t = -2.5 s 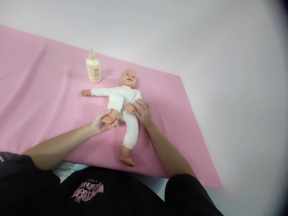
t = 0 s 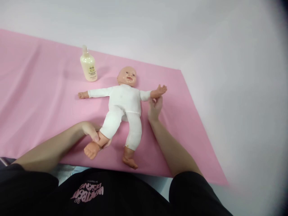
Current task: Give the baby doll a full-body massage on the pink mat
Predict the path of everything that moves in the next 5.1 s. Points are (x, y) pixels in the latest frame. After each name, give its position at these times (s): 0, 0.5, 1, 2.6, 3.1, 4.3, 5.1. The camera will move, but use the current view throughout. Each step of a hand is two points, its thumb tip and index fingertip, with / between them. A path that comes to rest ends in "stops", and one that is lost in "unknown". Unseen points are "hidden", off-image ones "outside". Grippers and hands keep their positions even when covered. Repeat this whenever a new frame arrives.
left hand: (96, 144)/(101, 149) (111, 112)/(114, 124) (111, 132)/(115, 136) unknown
right hand: (150, 98)/(153, 92) (134, 106)/(129, 102) (133, 106)/(129, 101) (143, 102)/(148, 92) (137, 105)/(136, 98) (136, 108)/(133, 104) (161, 96)/(164, 92)

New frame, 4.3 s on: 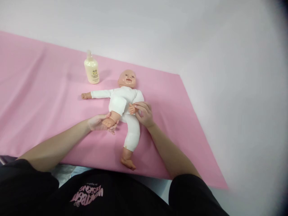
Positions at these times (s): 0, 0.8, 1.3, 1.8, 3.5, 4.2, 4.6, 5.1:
left hand: (111, 111)/(117, 125) (99, 151)/(109, 149) (104, 117)/(108, 129) (102, 139)/(111, 141) unknown
right hand: (136, 110)/(134, 107) (160, 99)/(163, 95) (136, 110)/(138, 104) (154, 100)/(159, 94) (156, 98)/(160, 94) (152, 98)/(162, 89) (136, 107)/(136, 99) (146, 101)/(151, 93)

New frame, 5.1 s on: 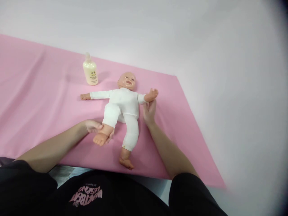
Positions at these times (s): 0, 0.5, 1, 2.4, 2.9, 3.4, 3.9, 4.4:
left hand: (102, 126)/(107, 137) (92, 149)/(104, 147) (108, 108)/(109, 121) (97, 143)/(108, 131) (102, 123)/(105, 135) (108, 110)/(110, 122) (114, 110)/(117, 123) (115, 112)/(119, 124)
right hand: (144, 102)/(148, 94) (154, 99)/(160, 95) (139, 105)/(142, 98) (152, 101)/(162, 96) (149, 101)/(160, 92) (138, 107)/(141, 98) (135, 108)/(130, 103) (136, 108)/(130, 103)

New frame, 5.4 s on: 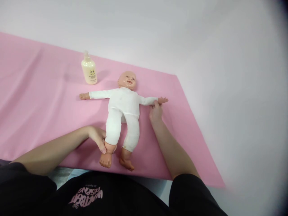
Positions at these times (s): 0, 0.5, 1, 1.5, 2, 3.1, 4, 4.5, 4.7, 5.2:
left hand: (100, 158)/(114, 151) (92, 155)/(105, 153) (98, 113)/(102, 124) (110, 111)/(112, 122) (103, 125)/(108, 135) (93, 159)/(107, 153) (110, 110)/(114, 122) (104, 141)/(111, 145) (100, 153)/(111, 151) (95, 162)/(109, 156)
right hand: (156, 99)/(158, 93) (153, 99)/(158, 94) (140, 104)/(144, 96) (133, 109)/(129, 103) (138, 105)/(141, 96) (156, 98)/(159, 94) (135, 108)/(131, 102) (146, 101)/(152, 93) (153, 99)/(159, 93) (157, 99)/(158, 97)

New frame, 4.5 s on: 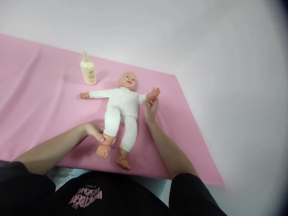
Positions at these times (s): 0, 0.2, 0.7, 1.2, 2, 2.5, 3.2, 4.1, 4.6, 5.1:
left hand: (103, 141)/(111, 145) (99, 153)/(110, 150) (94, 161)/(108, 155) (94, 150)/(106, 152) (110, 107)/(114, 120) (101, 137)/(109, 142) (105, 110)/(108, 123) (101, 146)/(107, 146) (105, 105)/(108, 117) (109, 115)/(115, 123)
right hand: (145, 101)/(151, 93) (152, 98)/(158, 93) (156, 99)/(157, 97) (155, 98)/(158, 96) (134, 107)/(130, 101) (152, 99)/(161, 90) (145, 101)/(152, 92) (157, 100)/(165, 95) (140, 104)/(143, 95) (135, 106)/(133, 99)

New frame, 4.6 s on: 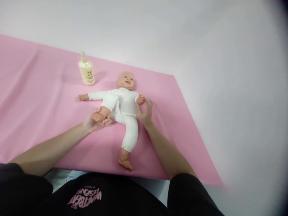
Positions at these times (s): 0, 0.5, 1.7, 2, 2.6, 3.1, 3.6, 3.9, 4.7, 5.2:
left hand: (103, 105)/(106, 117) (107, 116)/(113, 124) (98, 166)/(108, 165) (100, 139)/(109, 145) (111, 117)/(117, 125) (113, 122)/(118, 129) (101, 157)/(114, 155) (100, 165)/(116, 157) (96, 159)/(107, 160) (105, 109)/(111, 121)
right hand: (139, 105)/(142, 96) (134, 106)/(132, 100) (151, 98)/(155, 94) (150, 98)/(158, 91) (131, 108)/(128, 102) (131, 108)/(127, 104) (143, 100)/(150, 91) (151, 99)/(156, 95) (151, 100)/(156, 95) (134, 106)/(137, 97)

